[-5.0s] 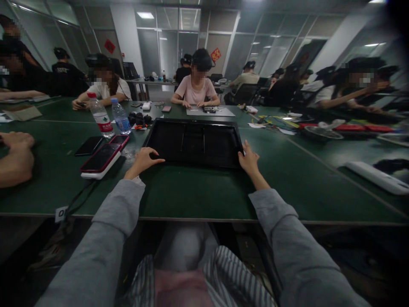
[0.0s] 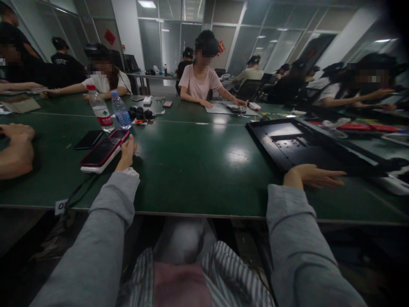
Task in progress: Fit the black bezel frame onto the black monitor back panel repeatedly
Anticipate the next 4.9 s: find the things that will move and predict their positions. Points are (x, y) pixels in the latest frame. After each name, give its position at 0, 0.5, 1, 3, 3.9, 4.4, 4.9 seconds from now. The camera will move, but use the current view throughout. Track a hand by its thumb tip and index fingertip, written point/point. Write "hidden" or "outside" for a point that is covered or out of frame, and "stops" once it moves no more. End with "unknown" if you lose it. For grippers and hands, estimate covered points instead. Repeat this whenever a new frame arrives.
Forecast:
black bezel frame: (320, 142) (272, 118) (211, 121) (193, 144) (183, 108) (175, 79) (185, 86)
black monitor back panel: (302, 148) (302, 148) (302, 148) (302, 148) (302, 148) (299, 145) (236, 136)
left hand: (134, 129)/(134, 142) (135, 132)/(135, 144) (147, 136)/(136, 130) (172, 159)/(167, 156) unknown
right hand: (317, 163)/(345, 163) (273, 142)/(289, 125) (255, 139)/(268, 128) (237, 155)/(234, 146) (318, 157)/(345, 140) (286, 154)/(299, 143) (250, 149)/(254, 137)

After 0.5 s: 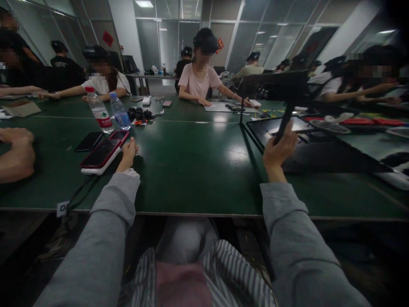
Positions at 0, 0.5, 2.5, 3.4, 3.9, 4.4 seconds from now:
black bezel frame: (272, 115) (210, 120) (193, 144) (182, 108) (172, 79) (183, 85)
black monitor back panel: (302, 148) (302, 148) (302, 148) (303, 144) (299, 142) (236, 134)
left hand: (135, 132)/(135, 145) (147, 136)/(135, 131) (172, 159)/(166, 156) unknown
right hand: (274, 139)/(289, 122) (255, 137)/(268, 125) (237, 153)/(234, 145) (319, 153)/(348, 136) (287, 151)/(301, 139) (250, 148)/(254, 134)

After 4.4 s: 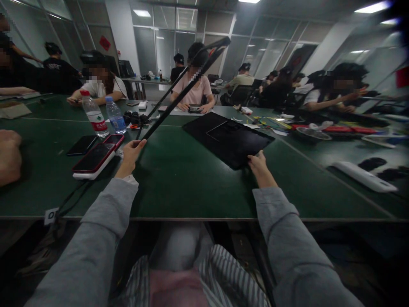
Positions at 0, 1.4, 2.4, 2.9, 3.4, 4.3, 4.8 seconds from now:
black bezel frame: (179, 92) (195, 142) (191, 145) (190, 147) (189, 147) (244, 139) (291, 147)
black monitor back panel: (229, 139) (195, 144) (191, 145) (190, 148) (189, 148) (244, 140) (289, 147)
left hand: (148, 138)/(141, 143) (164, 159)/(161, 156) (144, 146)/(140, 146) (143, 147)/(139, 151) (142, 146)/(139, 155) (134, 143)/(135, 155) (132, 144)/(135, 155)
right hand: (243, 152)/(246, 140) (237, 152)/(240, 143) (234, 151)/(237, 144) (231, 149)/(235, 142) (231, 150)/(235, 141) (270, 156)/(287, 155) (292, 162)/(306, 158)

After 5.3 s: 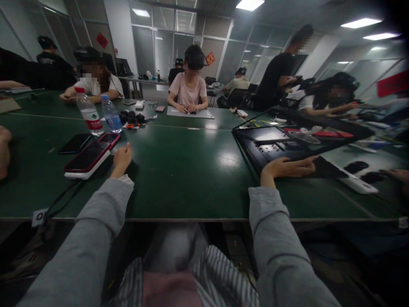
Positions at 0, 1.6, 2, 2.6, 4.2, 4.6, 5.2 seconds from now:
black bezel frame: (297, 139) (185, 149) (185, 150) (188, 150) (181, 98) (185, 109) (196, 136)
black monitor back panel: (280, 151) (280, 151) (280, 151) (280, 151) (271, 146) (231, 141) (197, 143)
left hand: (129, 144)/(131, 154) (141, 152)/(139, 153) (143, 152)/(141, 150) (162, 164)/(156, 161) (150, 140)/(143, 144) (152, 144)/(145, 145) (159, 156)/(154, 151)
right hand: (285, 163)/(317, 158) (231, 158)/(229, 154) (230, 159)/(229, 154) (231, 158)/(230, 153) (273, 168)/(297, 168) (245, 150)/(254, 140) (239, 144)/(238, 144)

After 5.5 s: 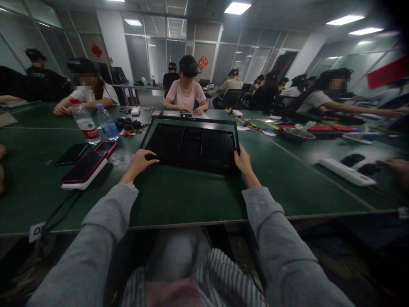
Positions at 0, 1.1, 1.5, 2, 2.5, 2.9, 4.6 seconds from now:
black bezel frame: (191, 141) (185, 149) (184, 151) (187, 153) (195, 148) (236, 142) hidden
black monitor back panel: (193, 146) (185, 150) (184, 152) (187, 154) (195, 149) (236, 144) (275, 151)
left hand: (158, 161)/(156, 157) (141, 152)/(136, 150) (140, 153)/(137, 156) (137, 151)/(134, 158) (131, 155)/(124, 159) (127, 150)/(123, 160) (139, 148)/(131, 143)
right hand: (234, 151)/(234, 143) (229, 157)/(227, 148) (227, 157)/(228, 147) (228, 155)/(228, 150) (235, 155)/(236, 147) (259, 157)/(271, 152) unknown

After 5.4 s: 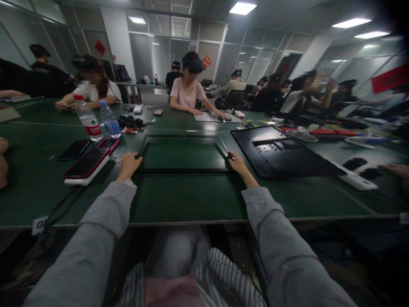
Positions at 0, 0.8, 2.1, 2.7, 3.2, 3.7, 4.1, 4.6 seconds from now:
black bezel frame: (184, 153) (188, 153) (185, 117) (197, 128) (192, 141) (190, 143) (189, 147) (188, 147)
black monitor back panel: (276, 152) (276, 152) (270, 147) (211, 144) (189, 146) stops
left hand: (142, 157)/(140, 157) (164, 170)/(158, 166) (153, 149)/(145, 151) (157, 153)/(148, 152) (158, 159)/(150, 155) (157, 166)/(149, 162) (157, 166)/(150, 163) (145, 153)/(142, 146)
right hand: (228, 160)/(226, 153) (231, 159)/(230, 153) (272, 164)/(290, 164) (233, 153)/(236, 143) (236, 146)/(234, 146) (232, 156)/(235, 144) (230, 157)/(233, 147) (231, 159)/(233, 150)

